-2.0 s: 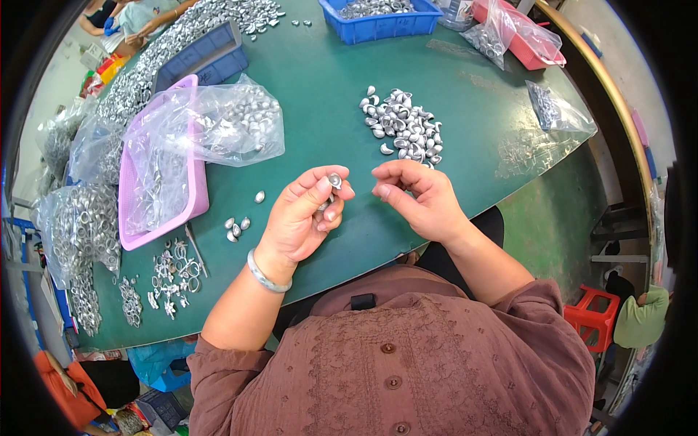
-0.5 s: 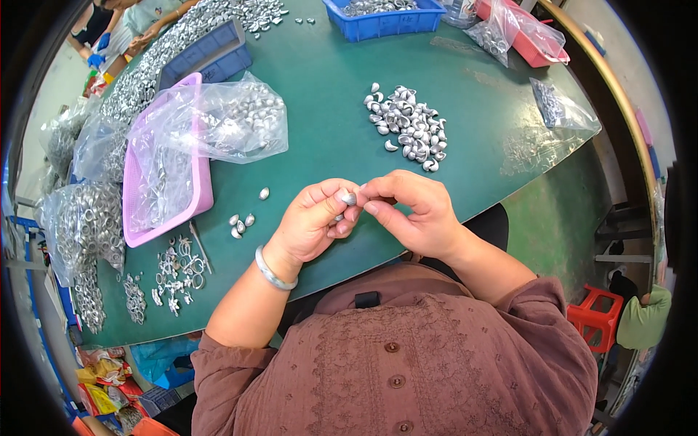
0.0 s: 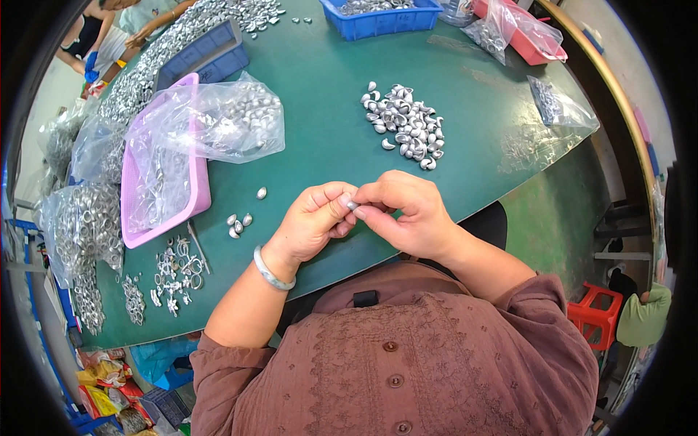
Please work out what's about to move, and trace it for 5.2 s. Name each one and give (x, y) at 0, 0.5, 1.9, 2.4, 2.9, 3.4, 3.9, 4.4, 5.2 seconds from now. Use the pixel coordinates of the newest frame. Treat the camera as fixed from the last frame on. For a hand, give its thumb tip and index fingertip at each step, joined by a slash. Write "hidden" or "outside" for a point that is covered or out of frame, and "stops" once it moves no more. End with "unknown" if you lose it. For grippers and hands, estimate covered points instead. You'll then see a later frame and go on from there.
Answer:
silver teardrop metal piece: (352, 205) (356, 190) (353, 180) (368, 36) hidden hidden hidden hidden hidden
silver teardrop metal piece: (387, 144) (386, 144) (384, 171) (382, 115) (380, 74) (366, 160) (364, 170) (364, 176) (359, 181)
bunch of silver metal pieces: hidden hidden (316, 192) (334, 203) (334, 201) (335, 183) (329, 197) (334, 202) (340, 209)
left hand: (348, 193)/(362, 205) (347, 189)/(358, 184) (348, 191)/(346, 177) (341, 179)/(349, 176) (339, 175)/(349, 171) (359, 169)/(364, 170) (359, 183)/(363, 179) (357, 187)/(364, 164) (346, 174)/(356, 185)
right hand: (364, 209)/(360, 198) (394, 150)/(396, 148) (363, 182)/(355, 176) (366, 38)/(370, 40) (381, 83)/(362, 57) (373, 170)/(342, 114) (371, 184)/(363, 162) (373, 186)/(361, 183) (372, 179)/(365, 177)

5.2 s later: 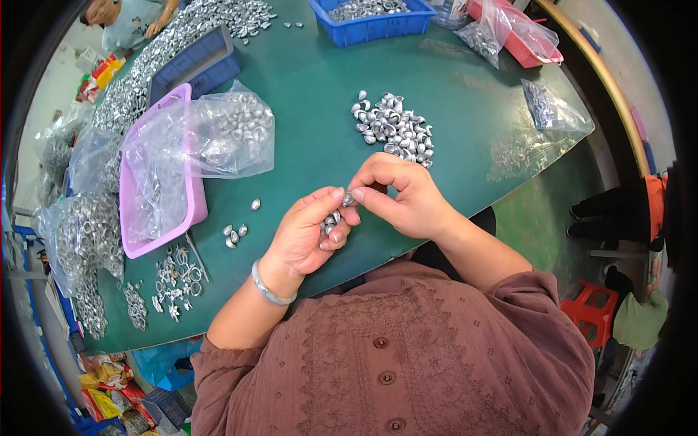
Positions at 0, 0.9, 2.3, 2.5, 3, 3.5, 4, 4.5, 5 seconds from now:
silver teardrop metal piece: hidden hidden hidden hidden hidden hidden (361, 95) (314, 174) (326, 190)
bunch of silver metal pieces: (330, 221) (329, 218) (336, 229) (335, 228) (333, 226) (325, 218) (328, 219) (319, 213) (322, 221)
left hand: (336, 188)/(346, 199) (332, 191)/(342, 191) (347, 199)/(352, 208) (345, 199)/(351, 207) (341, 196)/(348, 205) (330, 193)/(342, 193) (333, 194)/(347, 194) (318, 181)/(329, 182) (327, 186)/(335, 201)
right hand: (360, 193)/(354, 191) (383, 192)/(379, 184) (370, 195)/(363, 183) (373, 188)/(362, 180) (371, 180)/(363, 176) (358, 13)/(357, 13) (371, 97)/(362, 90) (335, 183)/(336, 171) (345, 188)/(336, 182)

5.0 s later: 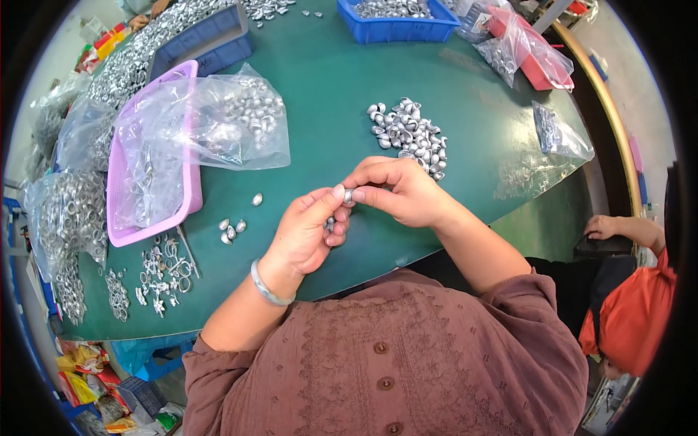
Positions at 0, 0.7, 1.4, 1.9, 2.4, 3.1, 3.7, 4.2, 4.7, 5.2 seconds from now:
silver teardrop metal piece: (348, 195) (352, 190) (351, 197) (360, 204) (358, 202) (303, 205) (258, 208) stops
silver teardrop metal piece: hidden hidden hidden hidden hidden (379, 147) (369, 199) (368, 200) (355, 197) (339, 188)
bunch of silver metal pieces: (329, 223) (329, 223) (329, 223) (330, 207) (323, 211) (271, 219) (332, 212) (332, 218) (335, 223) (326, 216)
left hand: (339, 187)/(344, 204) (348, 199)/(353, 203) (337, 194)/(350, 199) (348, 208)/(358, 196) (347, 206)/(350, 198) (292, 210)/(290, 198) (367, 205)/(367, 197) (362, 208)/(365, 196) (343, 186)/(364, 202) (329, 178)/(348, 196)
right hand: (358, 192)/(348, 185) (361, 191)/(354, 187) (367, 199)/(359, 172) (400, 166)/(395, 155) (401, 161)/(397, 154) (389, 146)/(389, 141) (376, 202)/(378, 193) (379, 211)/(378, 194) (377, 194)/(374, 172) (379, 133)/(377, 117)

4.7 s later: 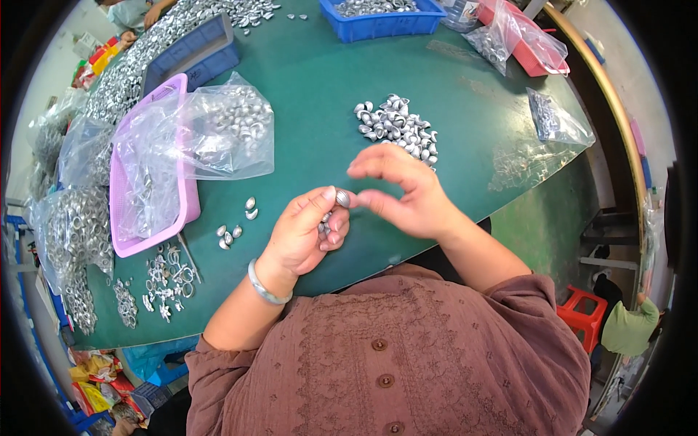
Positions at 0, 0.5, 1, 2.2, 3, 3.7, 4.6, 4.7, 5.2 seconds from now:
silver teardrop metal piece: (342, 198) (327, 190) (332, 202) hidden hidden hidden hidden hidden hidden
silver teardrop metal piece: hidden hidden hidden (341, 194) (323, 188) (335, 205) hidden hidden hidden
silver teardrop metal piece: hidden hidden hidden hidden hidden hidden (343, 149) (338, 167) (335, 190)
left hand: (330, 187)/(352, 203) (317, 180)/(336, 197) (316, 184)/(339, 191) (328, 187)/(336, 202) (313, 184)/(327, 209) (320, 201)/(341, 211) (321, 186)/(339, 188) (315, 180)/(339, 189) (326, 188)/(341, 200)
right hand: (364, 194)/(359, 172) (368, 132)/(365, 116) (373, 127)/(367, 121) (351, 192)/(337, 183) (371, 114)/(363, 108) (366, 106)/(361, 101) (359, 147)/(340, 119) (357, 165)/(337, 135) (356, 194)/(348, 176)

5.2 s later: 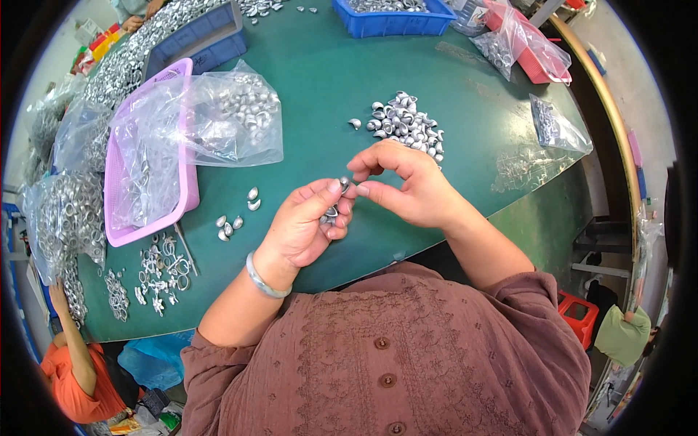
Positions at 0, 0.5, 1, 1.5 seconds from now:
silver teardrop metal piece: (345, 183) (353, 191) (355, 195) (349, 193)
left hand: (335, 181)/(350, 193) (351, 199)/(353, 189) (359, 204)/(353, 195) (356, 202)/(347, 193)
right hand: (366, 187)/(358, 169) (366, 194)/(364, 186) (366, 197)/(362, 189) (360, 197)/(355, 188)

